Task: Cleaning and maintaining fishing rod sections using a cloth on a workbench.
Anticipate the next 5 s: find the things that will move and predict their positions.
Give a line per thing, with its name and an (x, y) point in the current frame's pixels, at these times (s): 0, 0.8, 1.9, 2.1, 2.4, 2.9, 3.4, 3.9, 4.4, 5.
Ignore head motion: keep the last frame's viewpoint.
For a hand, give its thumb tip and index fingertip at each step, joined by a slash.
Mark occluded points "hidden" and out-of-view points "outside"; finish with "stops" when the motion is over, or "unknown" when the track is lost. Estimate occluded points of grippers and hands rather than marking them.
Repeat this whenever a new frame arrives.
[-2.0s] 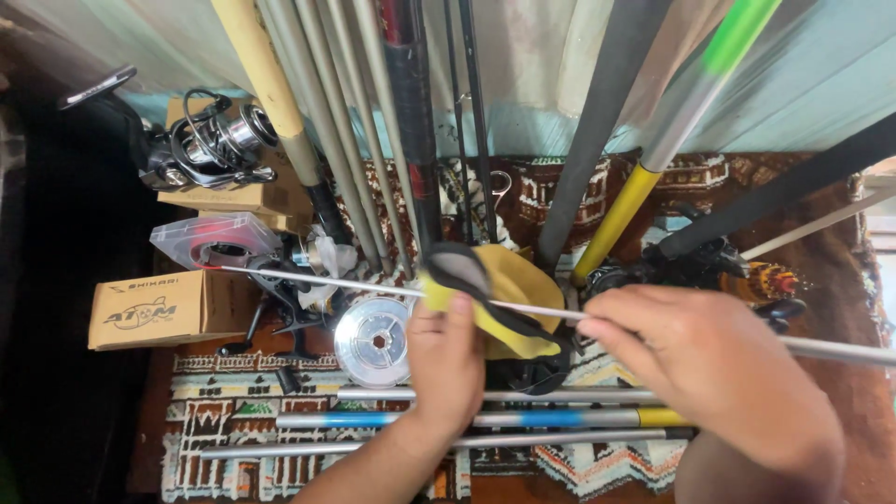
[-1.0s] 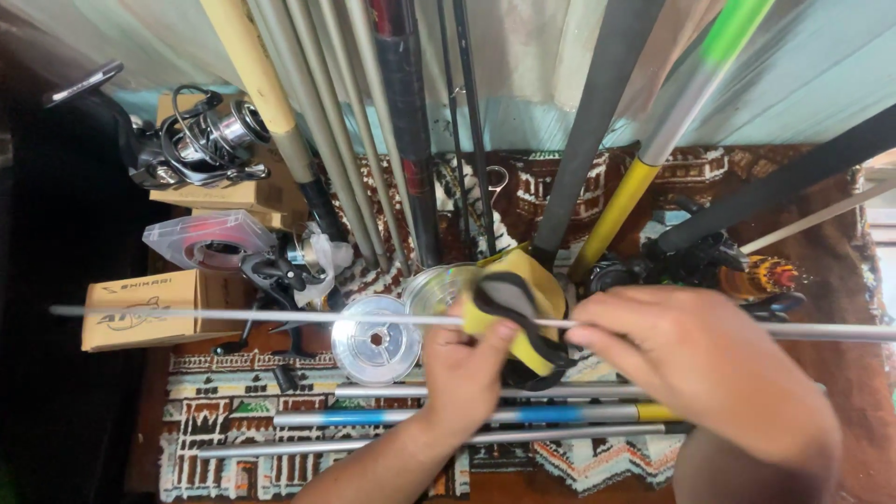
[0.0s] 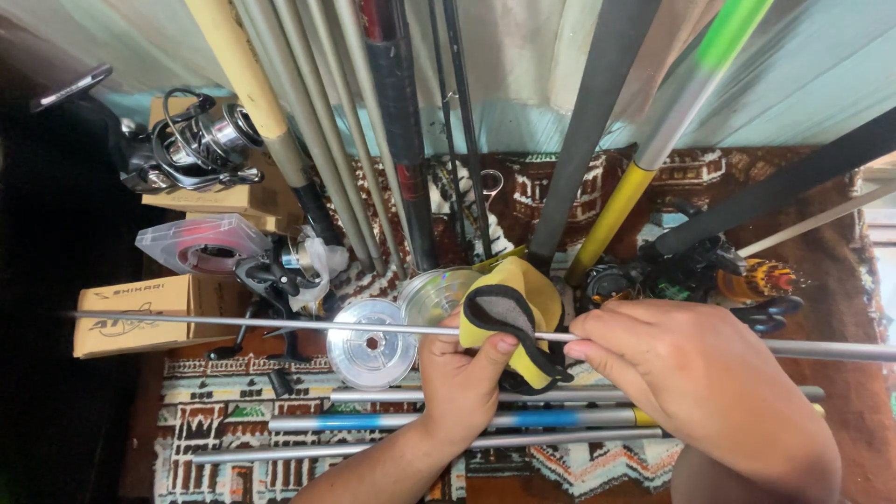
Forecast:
thin silver telescopic fishing rod with red tip: (554, 337) (472, 360) (556, 314) (467, 327) (469, 329) (470, 329) (470, 323) (573, 307) (576, 299) (578, 298)
yellow cloth with black trim: (510, 319) (517, 327) (494, 302) (520, 309) (517, 312) (520, 316) (518, 309) (522, 308) stops
left hand: (513, 337)/(513, 327) (545, 364)/(542, 356) (472, 306)/(483, 298) (524, 335)/(531, 317) (530, 337)/(537, 320) (533, 339)/(542, 324) (526, 334)/(535, 316) (544, 346)/(524, 294) (552, 360)/(522, 275) (548, 352)/(479, 254)
right hand: (583, 365)/(586, 348) (575, 377)/(572, 363) (598, 340)/(593, 324) (577, 352)/(577, 338) (577, 356)/(574, 345) (579, 356)/(579, 345) (579, 352)/(576, 336) (595, 328)/(590, 317) (602, 320)/(598, 313) (602, 319)/(598, 314)

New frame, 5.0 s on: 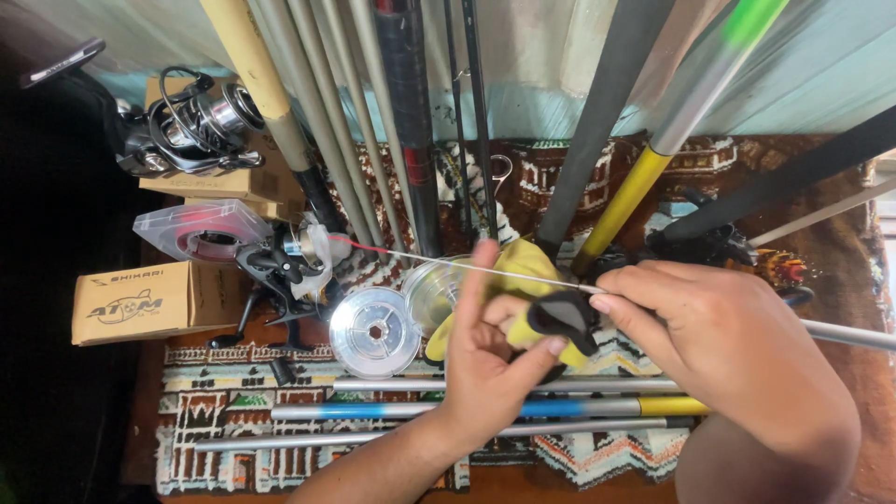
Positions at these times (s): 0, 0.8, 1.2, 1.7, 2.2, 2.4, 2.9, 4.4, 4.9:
thin silver telescopic fishing rod with red tip: (588, 290) (584, 291) (577, 295) (574, 297) (780, 331) (783, 331) (564, 319) (570, 304) (559, 306)
yellow cloth with black trim: (535, 302) (540, 305) (522, 295) (527, 292) (526, 289) (527, 290) (520, 300) (487, 302) (502, 298)
left hand: (556, 345)/(486, 244) (573, 359)/(540, 269) (575, 367)/(564, 287) (550, 337)/(515, 274) (546, 335)/(546, 299) (528, 324)/(529, 305) (525, 330)/(529, 317) (470, 304)/(476, 288) (494, 310)/(501, 300)
right hand: (612, 311)/(608, 306) (607, 311)/(598, 298) (596, 318)/(591, 302) (592, 316)/(589, 303) (590, 345)/(575, 312) (586, 339)/(587, 326) (580, 343)/(578, 324) (604, 327)/(599, 311) (590, 330)/(590, 317)

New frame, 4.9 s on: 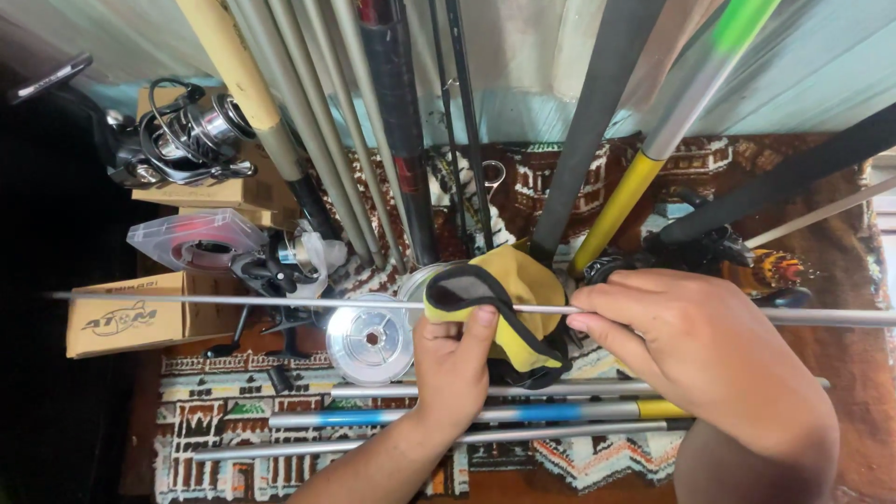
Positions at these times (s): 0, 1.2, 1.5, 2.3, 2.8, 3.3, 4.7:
thin silver telescopic fishing rod with red tip: (553, 309) (454, 339) (554, 319) (561, 304) (546, 311) (463, 314) (581, 291)
yellow cloth with black trim: (497, 301) (517, 314) (506, 302) (479, 296) (498, 299) (514, 299) (521, 304)
left hand: (489, 314)/(495, 303) (536, 347)/(537, 337) (511, 329)/(518, 320) (440, 293)/(446, 270) (491, 312)/(495, 301) (533, 330)/(537, 311) (562, 333)/(547, 313)
right hand: (585, 333)/(585, 319) (572, 353)/(570, 339) (583, 346)/(578, 331) (594, 330)/(590, 316) (577, 334)/(574, 323) (571, 342)/(574, 335) (610, 309)/(604, 304)

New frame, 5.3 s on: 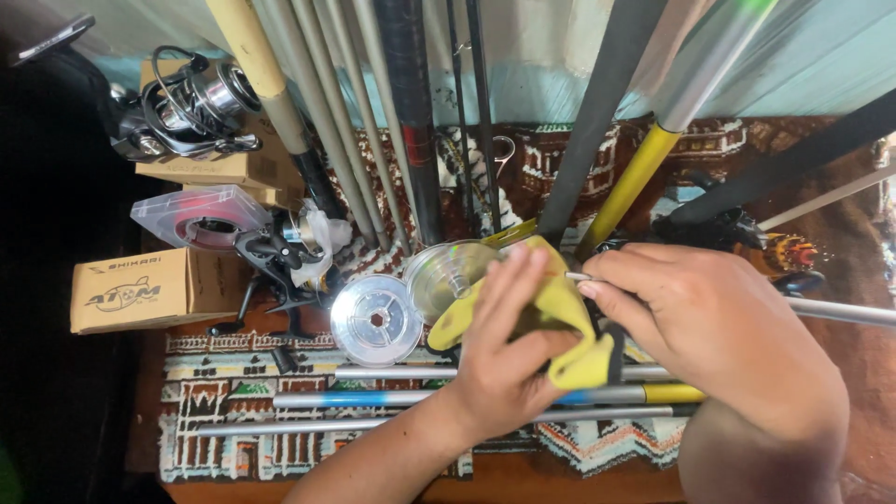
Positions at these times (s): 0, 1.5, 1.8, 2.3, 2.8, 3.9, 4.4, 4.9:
thin silver telescopic fishing rod with red tip: (580, 277) (560, 299) (775, 342) (568, 283) stops
yellow cloth with black trim: (552, 311) (524, 278) (527, 279) (489, 276) (479, 272) (504, 290) (516, 288) (515, 285)
left hand: (598, 354)/(577, 346) (551, 338)/(560, 290) (548, 329)/(556, 303) (432, 269)/(443, 251) (436, 274)/(448, 253) (481, 299)/(489, 279) (515, 305)/(523, 295) (509, 305)/(503, 279)
right hand: (599, 298)/(595, 286) (562, 324)/(545, 255) (591, 330)/(537, 264) (615, 309)/(610, 292) (613, 315)/(628, 306) (615, 310)/(617, 294) (595, 320)/(593, 303) (584, 311)/(594, 292)

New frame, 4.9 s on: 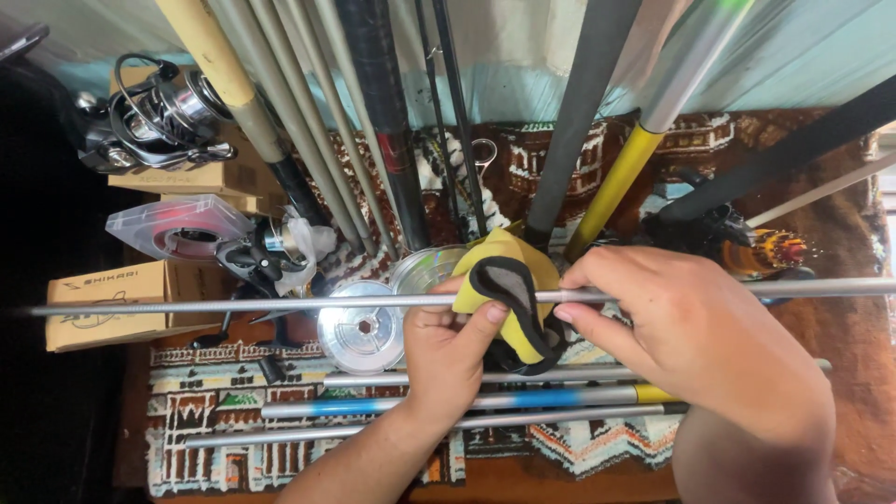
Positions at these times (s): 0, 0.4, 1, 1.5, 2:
thin silver telescopic fishing rod with red tip: (557, 295) (551, 313) (553, 301) (556, 284) (548, 288)
left hand: (498, 312)/(493, 285) (519, 327)/(516, 307) (505, 316)/(507, 292) (457, 291)/(462, 276) (475, 298)/(477, 287)
right hand: (574, 318)/(584, 299) (559, 332)/(561, 318) (585, 324)/(580, 310) (610, 305)/(608, 294) (589, 310)/(585, 295)

